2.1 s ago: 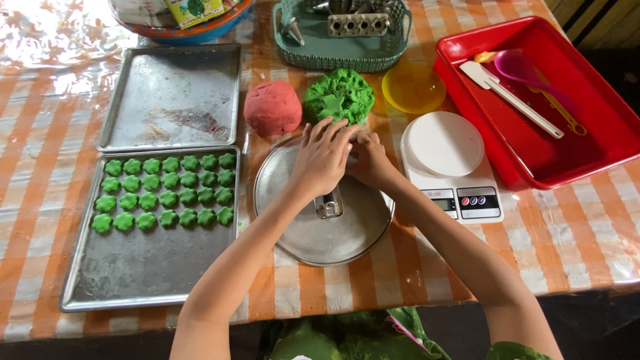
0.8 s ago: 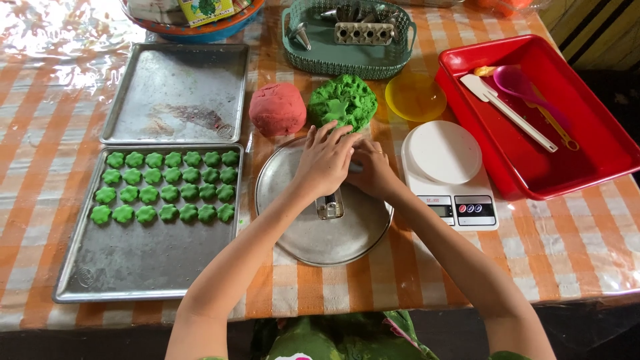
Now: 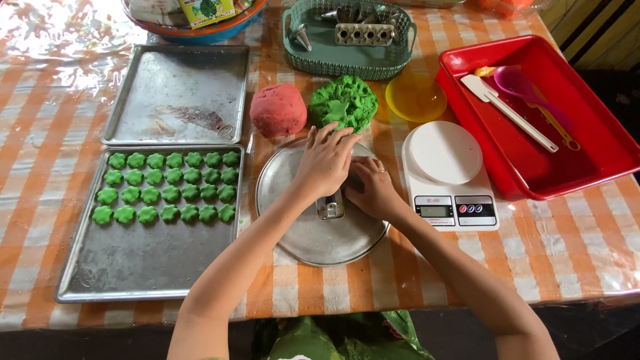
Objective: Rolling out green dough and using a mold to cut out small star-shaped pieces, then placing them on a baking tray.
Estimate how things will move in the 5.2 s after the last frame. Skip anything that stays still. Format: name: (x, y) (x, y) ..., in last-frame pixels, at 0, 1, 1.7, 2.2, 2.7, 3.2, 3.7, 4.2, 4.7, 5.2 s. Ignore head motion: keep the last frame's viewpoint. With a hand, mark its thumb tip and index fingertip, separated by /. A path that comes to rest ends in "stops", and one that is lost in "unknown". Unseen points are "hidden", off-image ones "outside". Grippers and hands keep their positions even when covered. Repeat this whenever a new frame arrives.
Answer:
right hand: (349, 192)/(347, 174) (355, 199)/(337, 187) (345, 194)/(344, 183) (353, 201)/(350, 180) (345, 203)/(344, 191) (355, 221)/(342, 203) (347, 209)/(346, 200) (370, 183)/(369, 174) (369, 195)/(361, 183) (341, 181)/(340, 173)

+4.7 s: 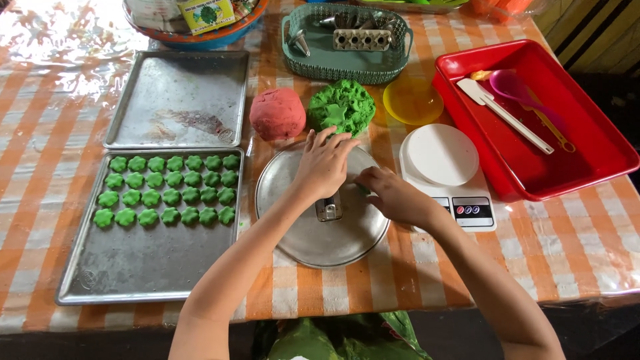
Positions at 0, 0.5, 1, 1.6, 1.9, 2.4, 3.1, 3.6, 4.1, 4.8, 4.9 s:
metal cookie mold with black handle: (328, 200) (327, 199) (327, 199) (327, 196) (323, 186) (325, 186) (384, 155) (404, 160) (407, 156) (404, 156) (400, 159)
green flower-shaped dough piece: (335, 114) (335, 114) (335, 114) (335, 114) (335, 114) (335, 114) (335, 114) (335, 114) (342, 107) (331, 85) (320, 96)
left hand: (343, 155)/(357, 143) (343, 156)/(358, 142) (343, 155)/(358, 142) (334, 145)/(358, 136) (310, 189)/(314, 168) (337, 242)/(303, 198) (333, 239)/(303, 199) (319, 139)/(331, 117) (337, 115)/(346, 108) (320, 82)/(330, 73) (311, 91)/(321, 82)
right hand: (366, 197)/(359, 185) (339, 184)/(338, 176) (341, 184)/(334, 172) (357, 117)/(357, 94) (345, 121)/(339, 123) (321, 173)/(323, 141) (398, 148)/(399, 94) (424, 152)/(421, 115) (427, 152)/(421, 116) (422, 151)/(413, 116) (418, 153)/(408, 119)

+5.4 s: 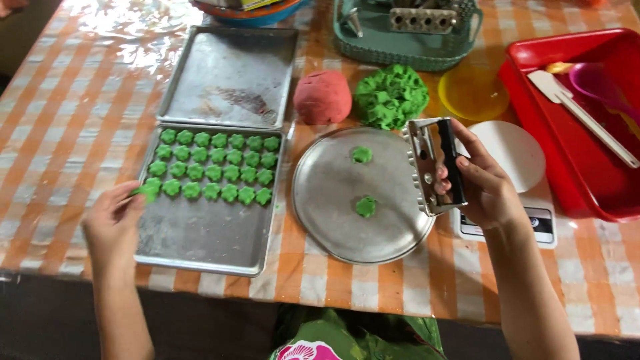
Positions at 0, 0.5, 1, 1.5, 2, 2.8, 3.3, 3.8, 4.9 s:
metal cookie mold with black handle: (434, 166) (426, 171) (421, 174) (426, 178) (404, 192) (417, 184) (418, 185) (454, 170) (399, 178)
green flower-shaped dough piece: (148, 191) (143, 204) stops
left hand: (142, 197)/(137, 186) (138, 203)/(137, 199) (139, 205)/(139, 201) (320, 190)/(327, 172) (373, 195)/(384, 177) (375, 193)/(382, 177) (386, 189)/(385, 183) (388, 96)/(391, 91) (396, 182)/(397, 144)
right hand: (460, 162)/(452, 122) (455, 167)/(446, 127) (450, 173)/(441, 132) (454, 169)/(434, 135) (425, 189)/(403, 167) (444, 175)/(423, 149) (438, 171)/(417, 148) (480, 160)/(465, 131) (395, 206)/(393, 166)

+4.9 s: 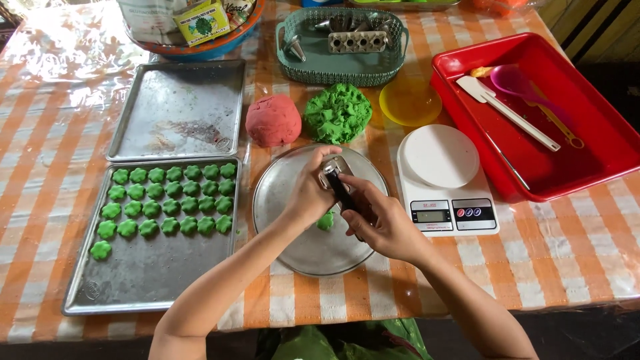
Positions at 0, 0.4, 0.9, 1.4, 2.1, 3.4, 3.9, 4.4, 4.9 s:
metal cookie mold with black handle: (342, 188) (343, 190) (358, 191) (360, 196) (416, 163) (361, 48) stops
green flower-shaped dough piece: hidden hidden hidden hidden (345, 213) (338, 181) (345, 198) (198, 212) (91, 274)
left hand: (350, 192)/(345, 155) (342, 192)/(342, 161) (336, 187)/(348, 169) (343, 190)/(354, 176) (342, 220)/(347, 203) (335, 181)/(340, 174) (344, 199)/(345, 192) (198, 216)/(203, 206) (81, 275)/(79, 271)
right hand: (347, 215)/(339, 177) (346, 219)/(341, 177) (365, 206)/(364, 198) (363, 210)/(375, 218) (421, 169)/(414, 158) (356, 148)/(341, 140) (350, 195)/(347, 194) (368, 218)/(365, 214) (366, 218)/(365, 218)

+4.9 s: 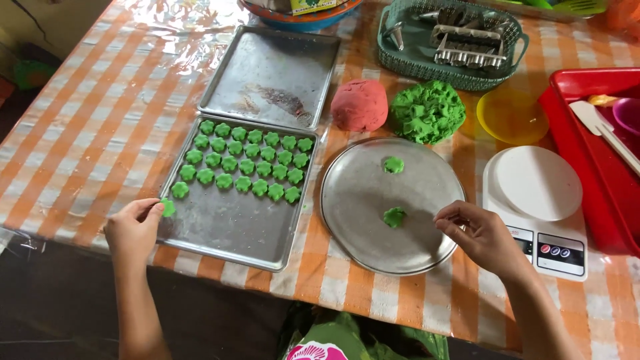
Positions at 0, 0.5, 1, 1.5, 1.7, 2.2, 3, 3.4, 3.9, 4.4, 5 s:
green flower-shaped dough piece: (393, 165) (393, 165) (393, 165) (401, 165) (402, 166) (406, 168) (372, 189) (139, 211) (161, 225) stops
left hand: (159, 206)/(158, 203) (167, 207)/(164, 203) (194, 195)/(178, 185) (391, 168)/(406, 159) (388, 172)/(398, 165) (403, 169)/(406, 166) (361, 194)/(367, 179) (133, 215)/(127, 204) (154, 224)/(153, 216) (153, 224)/(155, 218) (165, 222)/(158, 210)
right hand: (438, 225)/(436, 225) (437, 227)/(434, 227) (427, 224)/(425, 220) (422, 228)/(421, 221) (423, 225)/(421, 221) (431, 221)/(426, 215) (444, 208)/(439, 205) (436, 212)/(431, 209) (435, 214)/(430, 211) (434, 216)/(429, 212) (431, 217)/(424, 208)

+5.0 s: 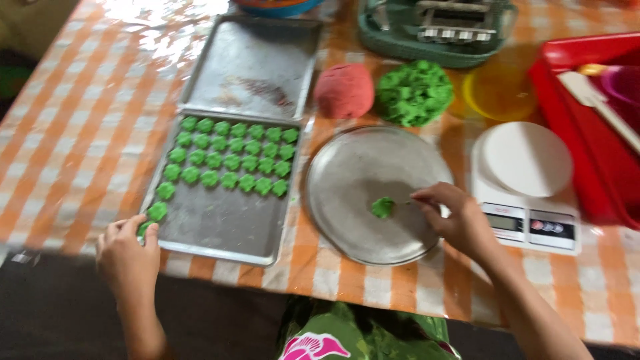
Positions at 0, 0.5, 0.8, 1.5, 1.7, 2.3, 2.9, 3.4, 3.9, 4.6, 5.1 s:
green flower-shaped dough piece: (383, 207) (385, 208) (384, 209) (385, 210) (384, 209) (184, 189) stops
left hand: (153, 229)/(145, 217) (377, 221)/(378, 204) (379, 221)/(372, 207) (382, 218)/(379, 204) (380, 214)/(382, 207) (175, 191)/(178, 187) (177, 194)/(178, 190) (188, 195)/(180, 190) (320, 184)/(316, 167) (420, 173)/(403, 138) (416, 171)/(400, 136)
right hand: (420, 205)/(413, 197) (403, 209)/(395, 194) (395, 210)/(388, 200) (411, 208)/(404, 201) (411, 210)/(406, 202) (417, 207)/(411, 205) (417, 208)/(410, 203) (417, 208)/(410, 205) (426, 168)/(420, 161) (389, 100)/(401, 89) (411, 52)/(412, 56)

